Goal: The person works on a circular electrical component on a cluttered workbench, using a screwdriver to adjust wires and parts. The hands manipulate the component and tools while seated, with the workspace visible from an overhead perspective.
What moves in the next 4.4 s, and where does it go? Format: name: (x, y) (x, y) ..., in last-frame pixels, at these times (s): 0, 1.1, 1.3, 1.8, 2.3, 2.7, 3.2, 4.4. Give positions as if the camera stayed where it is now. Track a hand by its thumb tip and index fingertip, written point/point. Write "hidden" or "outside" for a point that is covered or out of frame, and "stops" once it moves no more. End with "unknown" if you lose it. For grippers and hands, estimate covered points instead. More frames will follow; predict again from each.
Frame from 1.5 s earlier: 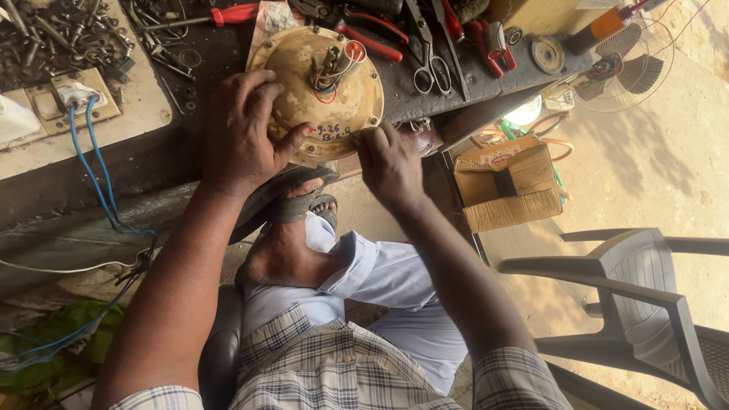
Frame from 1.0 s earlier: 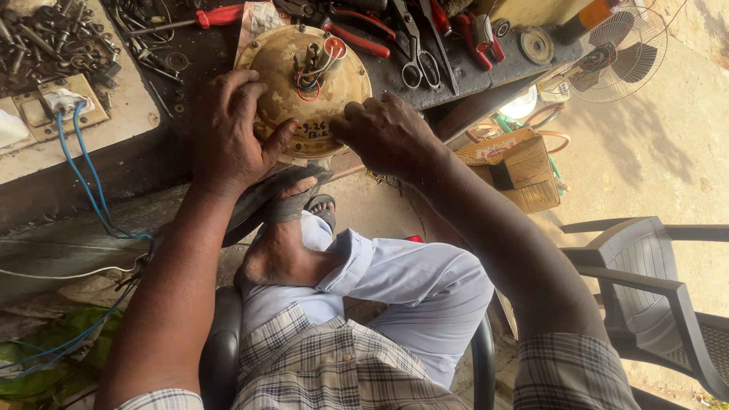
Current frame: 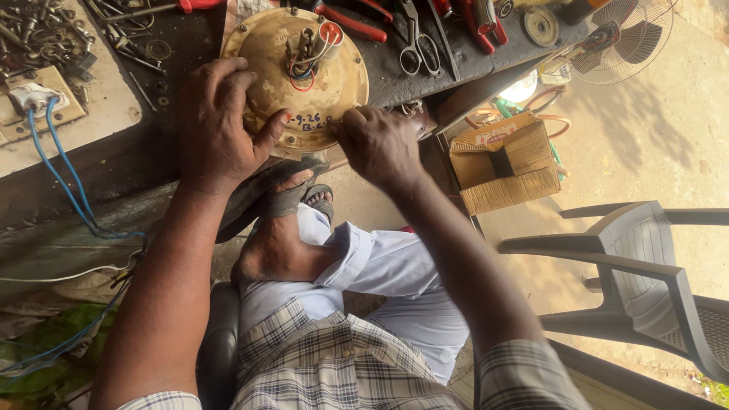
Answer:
cream round ceiling fan motor: (295, 82) (303, 69) (296, 67) (299, 70) (301, 78) (295, 75) stops
small metal tool: hidden hidden hidden hidden hidden (374, 108) (370, 108) (338, 127)
left hand: (289, 111)/(248, 80) (311, 123)/(258, 44) (329, 116)/(274, 31) (327, 124)/(273, 35) stops
right hand: (330, 125)/(352, 131) (330, 124)/(339, 123) (324, 109)/(335, 103) (322, 116)/(333, 108) (336, 98)/(344, 96) (344, 107)/(354, 99) (350, 112)/(355, 100) (341, 131)/(345, 124)

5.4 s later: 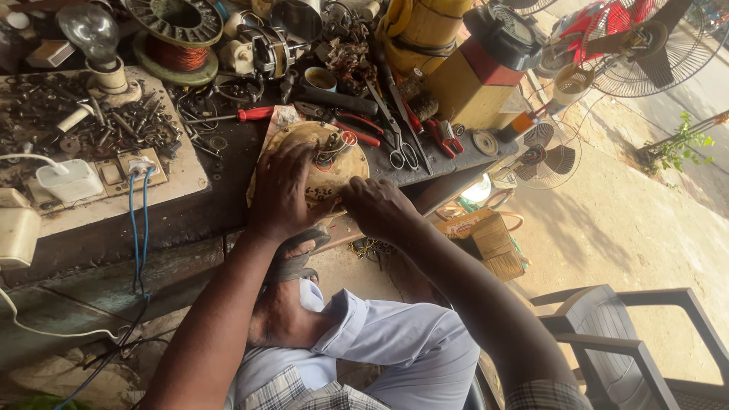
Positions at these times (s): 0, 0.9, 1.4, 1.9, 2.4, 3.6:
left hand: (340, 195)/(310, 143) (339, 195)/(309, 142) (340, 199)/(310, 147) (338, 198)/(312, 148) (337, 196)/(309, 150) (309, 141)/(304, 138)

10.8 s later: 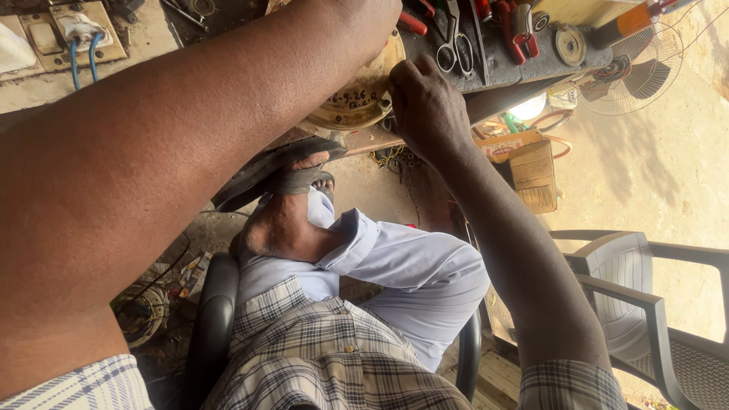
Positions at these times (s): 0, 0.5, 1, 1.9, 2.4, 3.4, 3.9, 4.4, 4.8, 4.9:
small metal tool: hidden hidden (399, 69) (398, 65) (398, 62) hidden hidden (401, 91) stops
right hand: (391, 87)/(398, 84) (397, 78)/(397, 77) (395, 77)/(401, 63) (398, 61)/(397, 51) (396, 73)/(395, 62) (394, 69)/(393, 60) (396, 72)/(398, 55) (384, 90)/(385, 83) stops

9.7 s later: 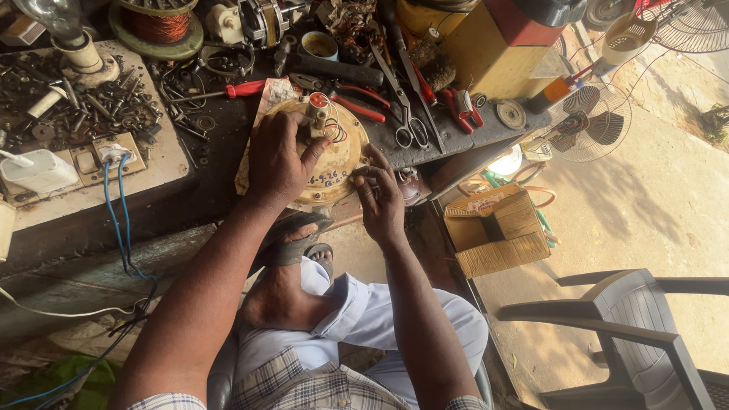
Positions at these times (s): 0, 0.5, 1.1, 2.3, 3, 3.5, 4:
left hand: (330, 142)/(307, 122) (329, 142)/(306, 122) (329, 142)/(307, 123) (320, 105)/(326, 100) (302, 117)/(302, 108) (314, 107)/(307, 102) (308, 108)/(310, 101)
right hand: (356, 180)/(356, 174) (353, 180)/(356, 174) (355, 180)/(354, 174) (388, 233)/(392, 221) (379, 245)/(385, 232) stops

